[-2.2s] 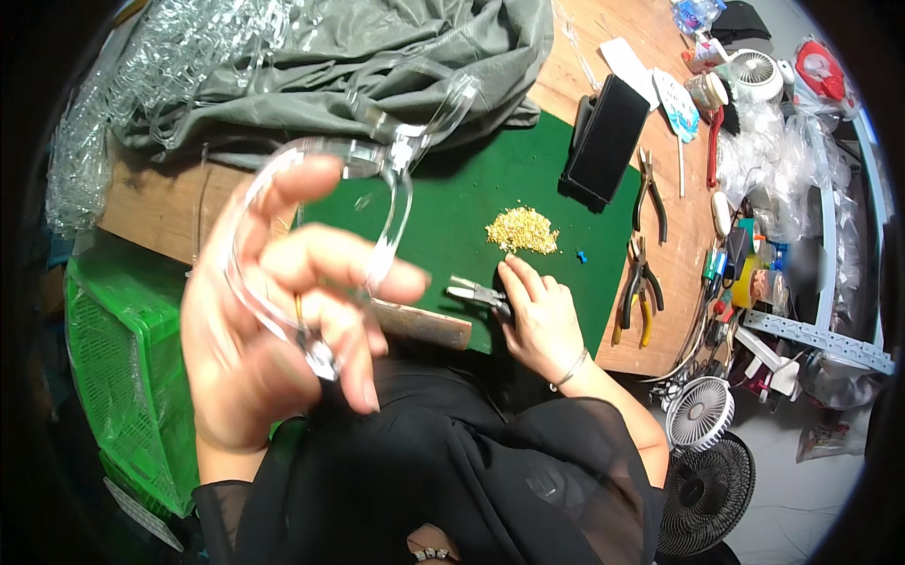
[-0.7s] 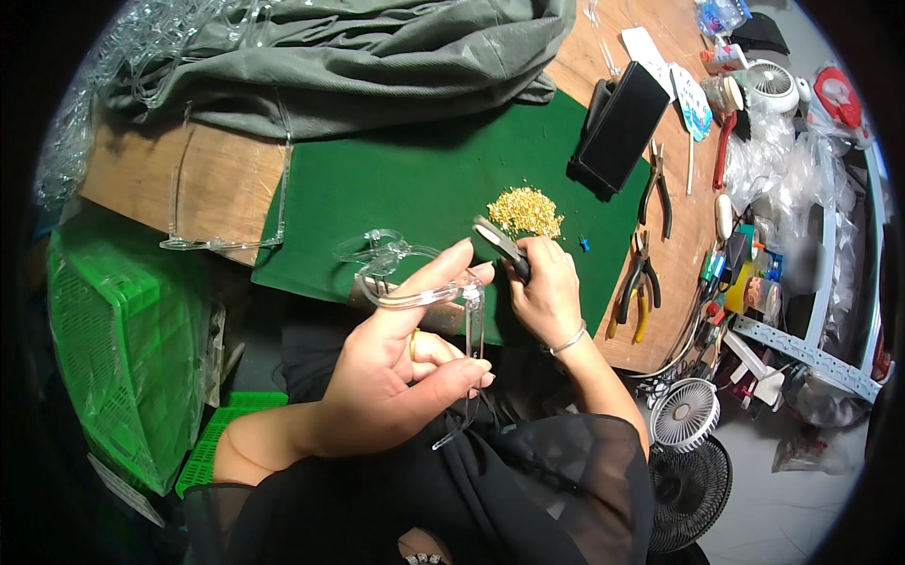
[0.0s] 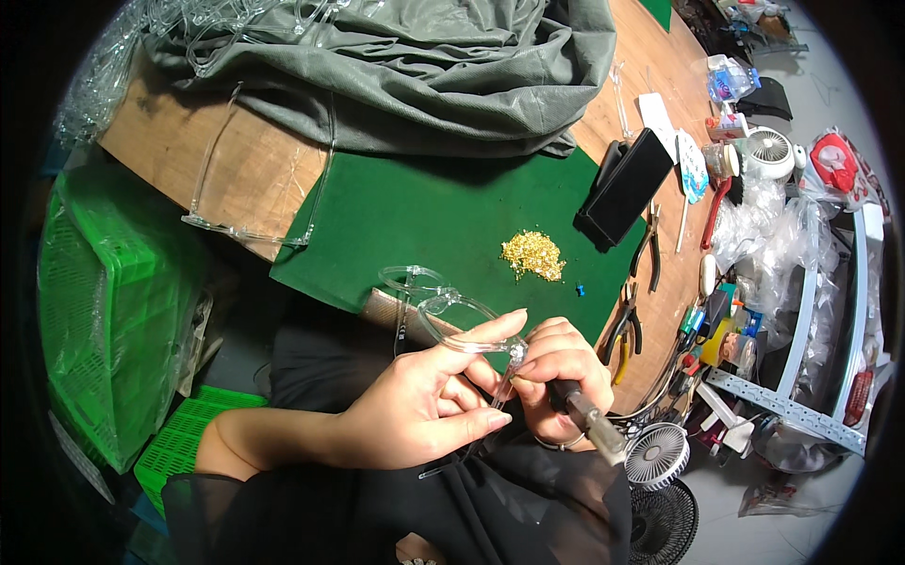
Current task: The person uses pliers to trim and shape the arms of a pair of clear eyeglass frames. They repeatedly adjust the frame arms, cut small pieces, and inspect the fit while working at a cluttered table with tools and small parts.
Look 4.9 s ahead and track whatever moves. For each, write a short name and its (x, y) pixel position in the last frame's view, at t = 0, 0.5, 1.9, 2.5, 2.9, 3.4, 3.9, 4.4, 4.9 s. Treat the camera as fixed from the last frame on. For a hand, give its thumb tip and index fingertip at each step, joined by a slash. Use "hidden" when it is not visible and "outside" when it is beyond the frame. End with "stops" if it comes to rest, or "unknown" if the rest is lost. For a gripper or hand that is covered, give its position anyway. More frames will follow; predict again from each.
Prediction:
clear eyeglass frame: (438, 301) (448, 307) (452, 304) (437, 309) (434, 310) (432, 307) (459, 304) (481, 292) (459, 286)
black-handled pliers with white jaws: (580, 410) (570, 422) (585, 423) (524, 410) (527, 411) (536, 407) (532, 398) (529, 400) (567, 373)
left hand: (492, 428)/(507, 316) (493, 435)/(509, 325) (490, 434)/(514, 330) (493, 410)/(503, 317) (489, 412)/(503, 315) (489, 413)/(502, 319) (475, 424)/(517, 352) (475, 419)/(523, 356) (501, 400)/(512, 309)
right hand: (503, 373)/(525, 368) (500, 386)/(522, 378) (509, 391)/(531, 374) (493, 431)/(494, 417) (492, 427)/(502, 421) (501, 424)/(512, 405) (523, 404)/(525, 365) (514, 406)/(521, 372) (530, 376)/(542, 353)

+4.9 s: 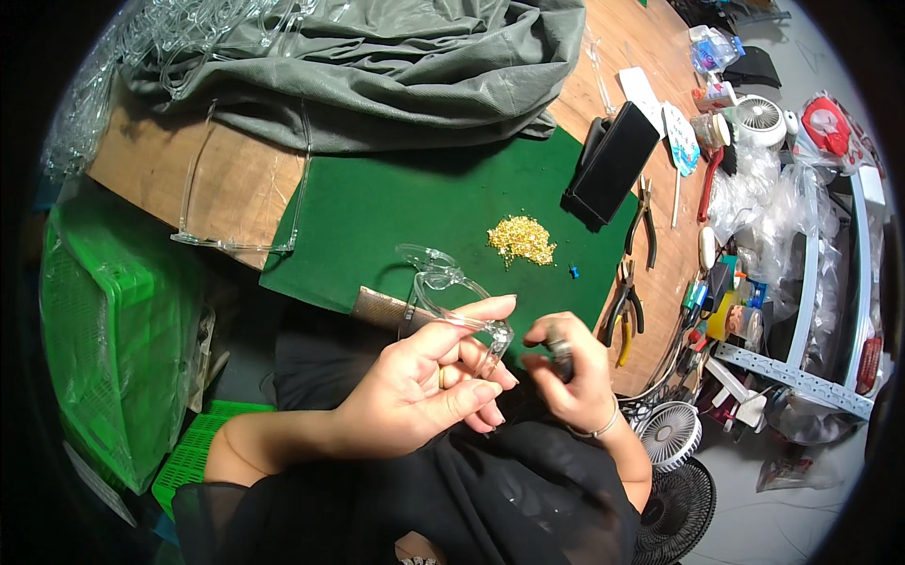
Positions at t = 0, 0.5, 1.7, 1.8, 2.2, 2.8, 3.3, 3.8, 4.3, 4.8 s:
clear eyeglass frame: (440, 278) (443, 293) (382, 249) (392, 254) (419, 273) (435, 293) (438, 295) (433, 292) (438, 288) (438, 300)
black-handled pliers with white jaws: (561, 359) (572, 389) (517, 272) (514, 270) (568, 293) (570, 403) (566, 416) (571, 407) (573, 385) (583, 370)
left hand: (490, 391)/(497, 297) (498, 408)/(505, 312) (460, 373)/(451, 259) (466, 380)/(461, 267) (485, 394)/(489, 286) (492, 418)/(502, 310) (496, 421)/(505, 315) (492, 427)/(504, 317) (481, 415)/(500, 320) (495, 419)/(513, 320)
right hand: (525, 364)/(534, 340) (496, 385)/(511, 367) (509, 281)/(518, 271) (506, 282)/(516, 272) (524, 312)/(530, 303) (493, 375)/(511, 365) (492, 376)/(511, 369) (486, 378)/(511, 369) (519, 374)/(536, 352) (503, 387)/(524, 367)

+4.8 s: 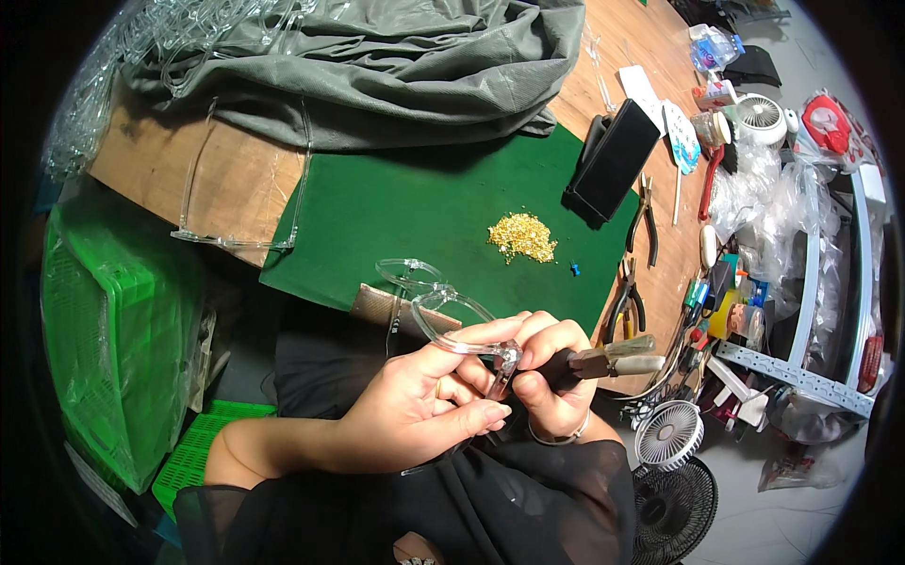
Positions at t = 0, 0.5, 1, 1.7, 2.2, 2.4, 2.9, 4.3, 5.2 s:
clear eyeglass frame: (436, 297) (425, 289) (435, 297) (433, 289) (455, 277) (474, 277) (470, 278) (410, 238) (405, 271)
black-handled pliers with white jaws: (583, 366) (577, 367) (580, 346) (525, 378) (520, 387) (518, 399) (507, 402) (531, 279) (558, 272)
left hand: (494, 417)/(511, 316) (500, 404)/(507, 302) (498, 410)/(510, 311) (474, 417)/(496, 326) (480, 420)/(510, 343) (499, 441)/(528, 372) (498, 426)/(524, 378) (453, 387)/(462, 311) (473, 392)/(477, 291)
right hand: (502, 384)/(523, 364) (495, 370)/(517, 353) (510, 371)/(526, 351) (515, 386)/(511, 348) (515, 381)/(516, 357) (510, 378)/(516, 357) (492, 370)/(506, 358) (523, 294)/(530, 278) (517, 287)/(525, 282)

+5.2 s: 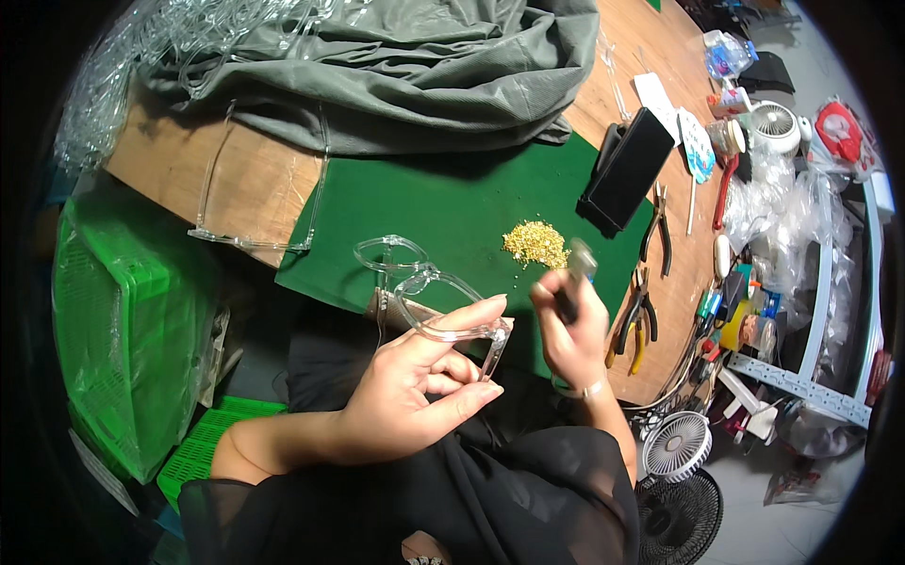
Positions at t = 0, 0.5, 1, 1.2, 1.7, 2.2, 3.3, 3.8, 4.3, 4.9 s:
clear eyeglass frame: (420, 277) (450, 296) (452, 295) (453, 294) (457, 294) (460, 292) (487, 284) (477, 280) (460, 245) (474, 251)
black-handled pliers with white jaws: (573, 281) (576, 424) (575, 428) (580, 422) (584, 418) (537, 384) (525, 405) (520, 388) (545, 291) (520, 284)
left hand: (484, 399)/(491, 299) (497, 431)/(516, 331) unknown
right hand: (532, 295)/(540, 291) (498, 387)/(524, 379) (496, 387)/(520, 382) (496, 386)/(523, 381) (513, 397)/(536, 373) (531, 388)/(530, 355) (511, 383)/(524, 372) (510, 383)/(518, 346) (538, 308)/(546, 292) (517, 295)/(526, 284)

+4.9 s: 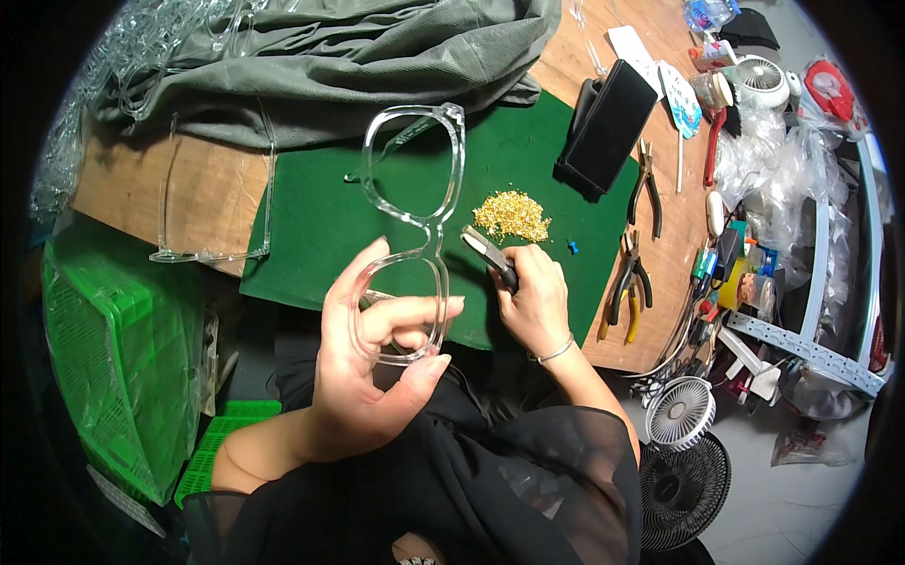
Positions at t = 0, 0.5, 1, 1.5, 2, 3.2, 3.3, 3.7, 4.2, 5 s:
clear eyeglass frame: (434, 237) (456, 245) (470, 254) (485, 268) (475, 257) (485, 267) (478, 274) (483, 280) (514, 308) (473, 260)
black-handled pliers with white jaws: (498, 260) (543, 411) (543, 422) (542, 416) (549, 422) (561, 403) (539, 373) (518, 376) stops
left hand: (437, 363)/(373, 243) (457, 384)/(385, 254) (461, 388)/(394, 263) (473, 385)/(419, 280) (464, 398)/(411, 264) (468, 405)/(401, 268) (465, 408)/(387, 268) (486, 428)/(410, 278) (495, 426)/(439, 321) (469, 392)/(395, 279)
right hand: (497, 272)/(504, 260) (475, 381)/(488, 373) (453, 388)/(476, 380) (460, 393)/(481, 379) (460, 397)/(482, 387) (502, 385)/(514, 364) (532, 374)/(521, 338) (528, 383)/(505, 341) (524, 374)/(512, 347) (493, 404)/(488, 371)

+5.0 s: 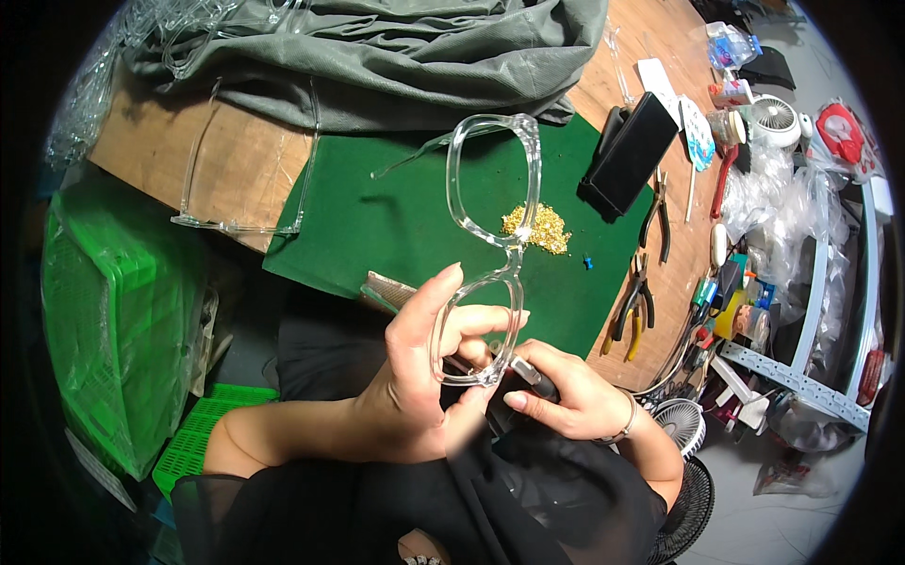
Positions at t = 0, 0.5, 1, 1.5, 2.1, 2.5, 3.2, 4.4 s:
clear eyeglass frame: (516, 257) (449, 257) (425, 271) (412, 268) (445, 224) (485, 234) (513, 242) (538, 264)
black-handled pliers with white jaws: (536, 379) (508, 423) (494, 412) (484, 401) (534, 258) (522, 249) (582, 400) (587, 399)
left hand: (492, 385)/(450, 264) (479, 359)/(446, 281) (451, 350)/(450, 305) (455, 338)/(429, 297) (462, 364)/(382, 216) (471, 355)/(424, 225) (493, 380)/(462, 243) (500, 388)/(484, 264)
right hand: (508, 401)/(504, 369) (495, 469)/(470, 462) (481, 442)/(468, 463) (467, 436)/(448, 447) (527, 276)/(535, 261) (516, 267)/(525, 258) (504, 370)/(518, 363) (504, 389)/(524, 377)

